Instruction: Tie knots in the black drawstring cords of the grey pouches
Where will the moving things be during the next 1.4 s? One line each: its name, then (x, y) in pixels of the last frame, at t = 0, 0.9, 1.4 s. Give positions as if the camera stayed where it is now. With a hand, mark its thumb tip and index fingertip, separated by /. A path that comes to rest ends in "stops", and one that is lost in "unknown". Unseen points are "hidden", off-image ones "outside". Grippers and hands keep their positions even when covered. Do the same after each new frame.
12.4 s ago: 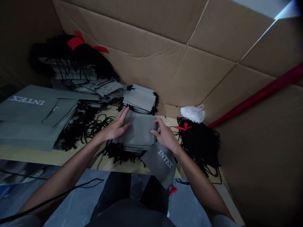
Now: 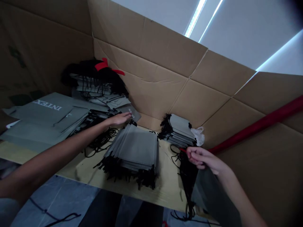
grey INTEX pouch: (212, 197) (198, 210) (194, 213)
flat grey INTEX pouch: (131, 113) (115, 93) hidden
left hand: (134, 117)/(132, 114) (106, 96)/(103, 95) unknown
right hand: (190, 155)/(191, 159) (182, 178)/(181, 182) (180, 183)/(177, 186)

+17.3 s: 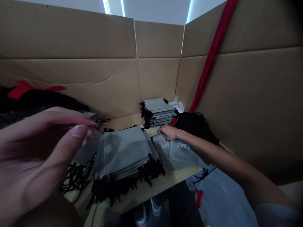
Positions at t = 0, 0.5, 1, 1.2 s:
small grey INTEX drawstring pouch: (162, 146) (163, 144) (167, 103) (147, 117)
right hand: (161, 138)/(160, 133) (163, 135)/(164, 131) (180, 100)/(180, 101) (170, 111)/(169, 114)

